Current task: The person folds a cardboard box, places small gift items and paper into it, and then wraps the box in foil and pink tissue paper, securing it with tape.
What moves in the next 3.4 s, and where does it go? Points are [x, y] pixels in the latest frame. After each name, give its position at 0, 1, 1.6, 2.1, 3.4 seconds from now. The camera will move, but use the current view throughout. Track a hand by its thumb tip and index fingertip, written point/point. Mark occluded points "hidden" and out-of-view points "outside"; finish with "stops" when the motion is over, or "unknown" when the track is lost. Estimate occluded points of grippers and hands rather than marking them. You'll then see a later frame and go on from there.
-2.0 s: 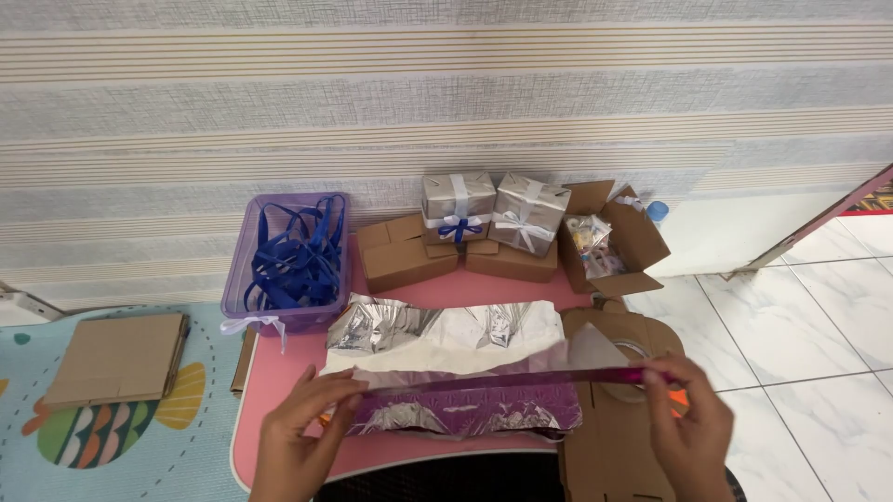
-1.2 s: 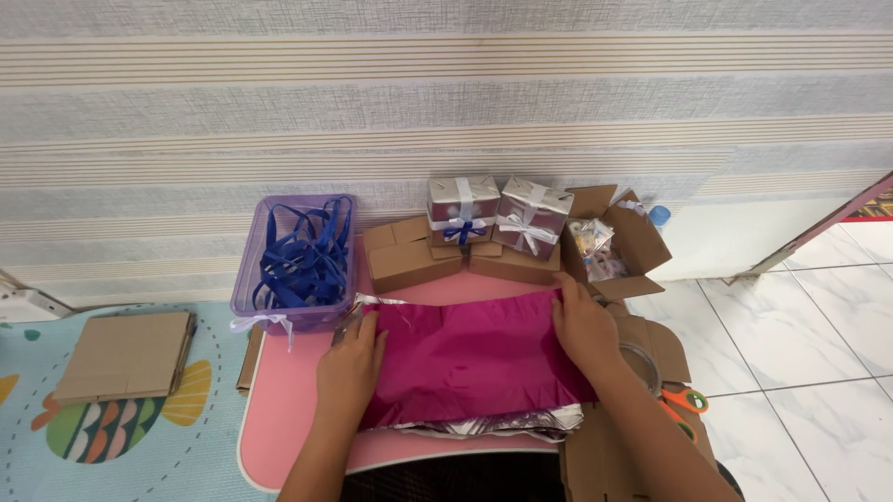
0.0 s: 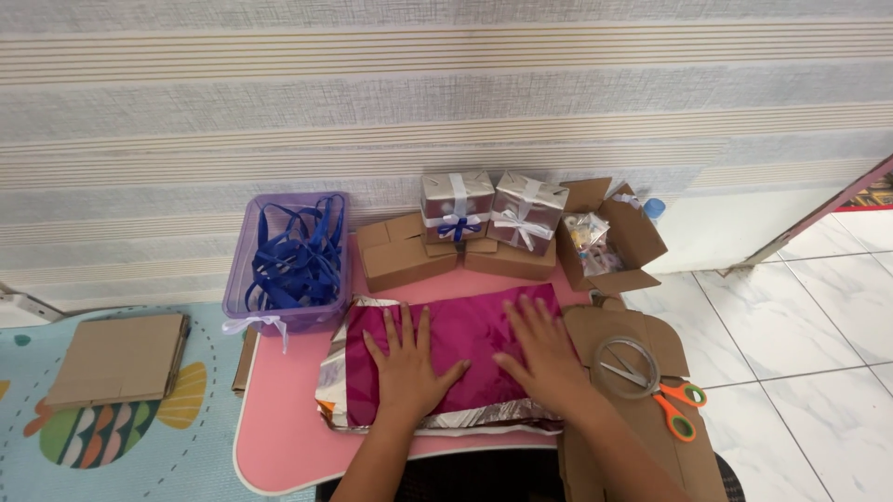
die-cut cardboard box blank: hidden [657, 453] [664, 454] [857, 458] [481, 365]
left hand: [469, 359]/[425, 307] [649, 406]/[662, 382] [638, 390]/[661, 380] [650, 398]/[647, 376] [439, 340]/[412, 297]
right hand: [496, 353]/[510, 301] [692, 455]/[710, 446] [705, 452]/[710, 435] [839, 470]/[847, 443] [530, 360]/[544, 340]

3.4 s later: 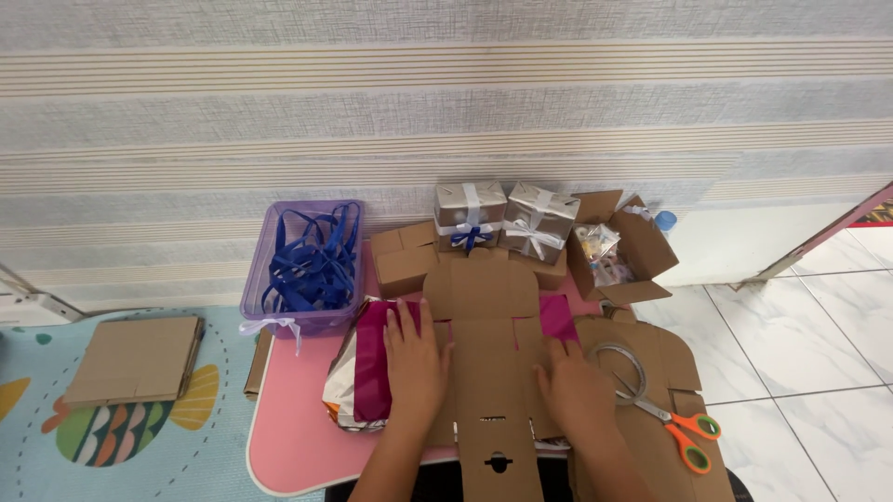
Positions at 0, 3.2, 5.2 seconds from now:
left hand: [447, 345]/[422, 301] [265, 488]/outside [478, 494]/[481, 489]
right hand: [538, 366]/[552, 347] [461, 349]/[473, 302] [454, 351]/[464, 306]

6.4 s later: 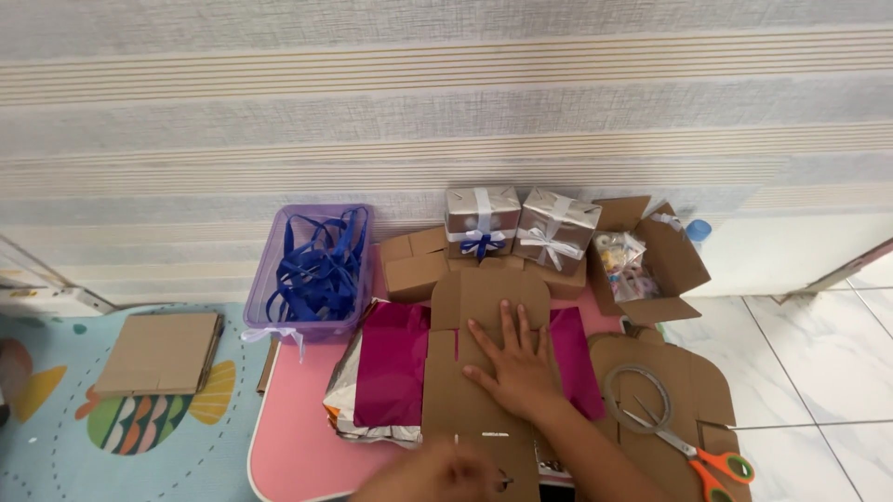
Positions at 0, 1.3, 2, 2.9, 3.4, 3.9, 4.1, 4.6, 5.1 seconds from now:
die-cut cardboard box blank: [488, 382] [507, 390] [513, 388] [514, 396] [511, 405] [513, 413] [512, 406] [509, 376] [505, 382]
left hand: [478, 450]/[486, 455] [460, 334]/[448, 308] [480, 325]/[482, 319] [492, 335]/[479, 305] [494, 329]/[489, 315] [499, 337]/[495, 331] [493, 325]/[487, 315] [467, 321]/[474, 291] [461, 368]/[457, 334]
right hand: [465, 368]/[472, 321] [547, 341]/[560, 319] [551, 344]/[551, 321] [550, 346]/[545, 319] [553, 341]/[554, 316] [547, 344]/[558, 351] [545, 340]/[551, 317] [550, 340]/[557, 314] [585, 337]/[584, 310]

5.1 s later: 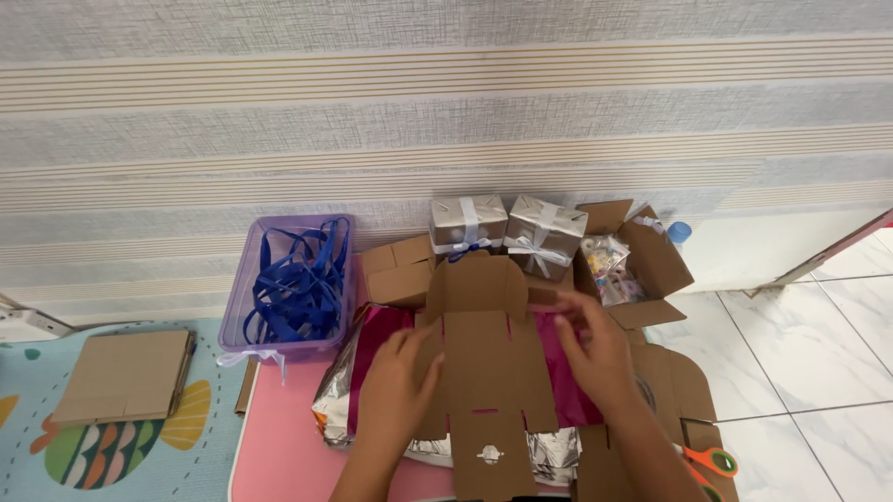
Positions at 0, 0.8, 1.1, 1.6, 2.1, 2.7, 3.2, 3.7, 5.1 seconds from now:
left hand: [438, 359]/[433, 325] [438, 408]/[429, 347] [439, 399]/[438, 335] [431, 402]/[442, 376] [435, 453]/[439, 390] [423, 398]/[430, 396] [450, 405]/[438, 369] [451, 404]/[435, 370] [487, 375]/[472, 370]
right hand: [560, 321]/[558, 295] [530, 374]/[538, 318] [539, 371]/[544, 342] [543, 406]/[540, 364] [545, 448]/[539, 369] [535, 400]/[535, 344] [541, 427]/[529, 351] [530, 418]/[520, 357] [496, 364]/[496, 360]

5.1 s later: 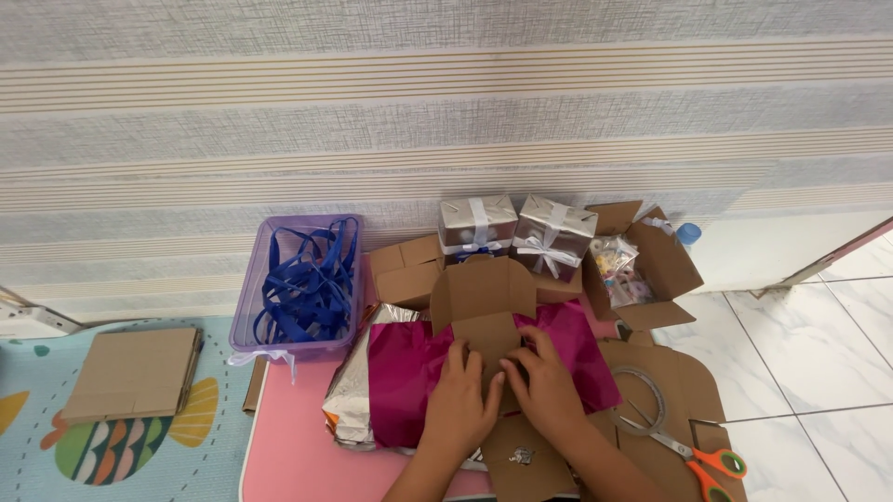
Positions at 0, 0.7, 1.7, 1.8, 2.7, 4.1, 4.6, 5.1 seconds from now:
die-cut cardboard box blank: [495, 376] [494, 376] [495, 372] [494, 371] [489, 369] stops
left hand: [499, 375]/[483, 369] [491, 375]/[481, 383] [488, 400]/[477, 383] [476, 394]/[485, 351] [492, 377]/[484, 341] unknown
right hand: [507, 363]/[506, 359] [503, 357]/[496, 352] [519, 386]/[489, 358] [498, 383]/[488, 345] [500, 368]/[489, 349] [479, 370]/[467, 338] stops

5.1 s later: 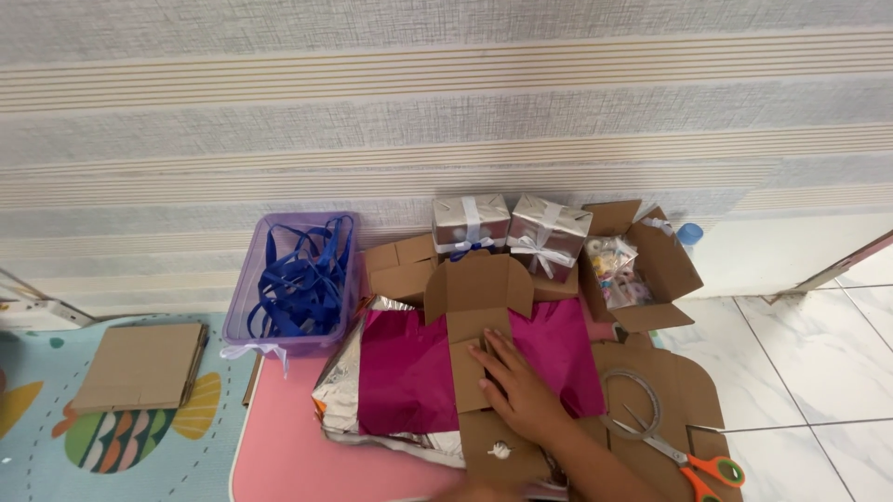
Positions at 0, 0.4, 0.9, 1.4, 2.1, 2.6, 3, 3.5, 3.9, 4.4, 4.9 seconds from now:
left hand: outside/[553, 475] [475, 379]/[473, 364] [481, 354]/[484, 343] [483, 364]/[485, 358] [477, 386]/[481, 347] [421, 403]/[445, 373] [431, 418]/[432, 389] [432, 431]/[448, 409] [427, 447]/[448, 404] [458, 409]/[442, 354] [454, 405]/[454, 381]
right hand: [481, 381]/[471, 346] [484, 380]/[475, 344] [486, 381]/[485, 340] [501, 382]/[488, 361] [501, 388]/[487, 350] [557, 400]/[543, 376] [558, 425]/[552, 378] [535, 443]/[523, 413] [525, 433]/[523, 412] [519, 403]/[517, 352] [507, 409]/[506, 384]

